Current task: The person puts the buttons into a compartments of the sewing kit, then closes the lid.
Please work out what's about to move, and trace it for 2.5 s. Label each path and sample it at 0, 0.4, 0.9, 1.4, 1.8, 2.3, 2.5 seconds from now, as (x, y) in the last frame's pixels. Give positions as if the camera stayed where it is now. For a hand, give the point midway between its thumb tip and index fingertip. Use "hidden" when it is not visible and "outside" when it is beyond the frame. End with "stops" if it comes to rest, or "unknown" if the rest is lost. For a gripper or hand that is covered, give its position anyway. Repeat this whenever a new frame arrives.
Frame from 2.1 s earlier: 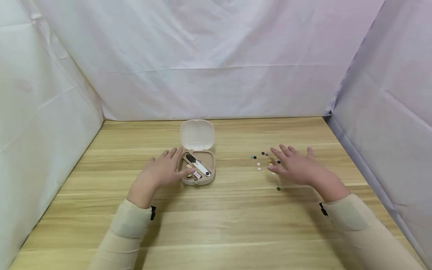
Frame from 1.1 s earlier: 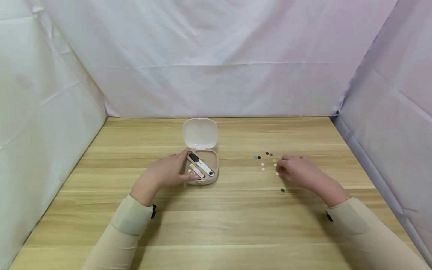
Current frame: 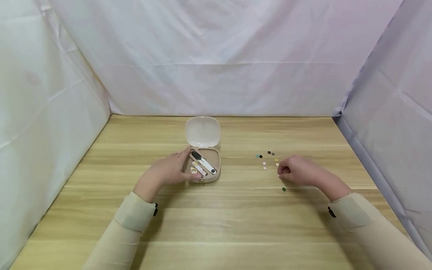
white button: (279, 176) (280, 178) (276, 173) (271, 164) (263, 159) (244, 155) (235, 153)
right hand: (282, 178) (283, 179) (280, 175) (273, 164) (265, 161) (247, 156) (237, 153)

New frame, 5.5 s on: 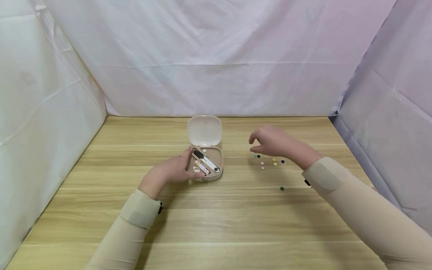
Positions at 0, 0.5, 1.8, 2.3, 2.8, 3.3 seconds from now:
cream button: (275, 164) (275, 164) (275, 165) (275, 165) (269, 159) (256, 153)
right hand: (252, 148) (272, 155) (278, 166) (277, 166) (272, 161) (259, 154)

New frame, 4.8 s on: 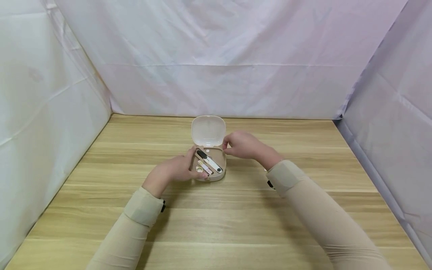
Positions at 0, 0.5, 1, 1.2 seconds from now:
cream button: (223, 151) (213, 150) stops
right hand: (225, 152) (215, 152) (212, 150) (212, 149)

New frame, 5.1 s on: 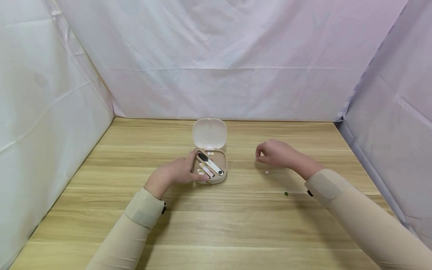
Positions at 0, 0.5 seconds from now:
pale pink button: (256, 160) (241, 155)
right hand: (259, 161) (243, 155)

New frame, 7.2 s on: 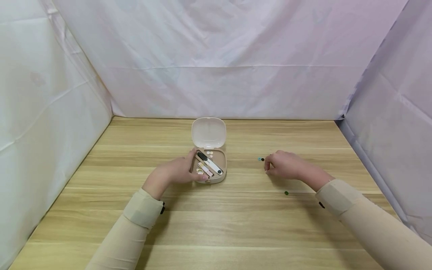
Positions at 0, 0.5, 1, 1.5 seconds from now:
white button: (266, 172) (264, 168) (257, 159) (241, 152)
right hand: (268, 174) (267, 170) (259, 161) (242, 152)

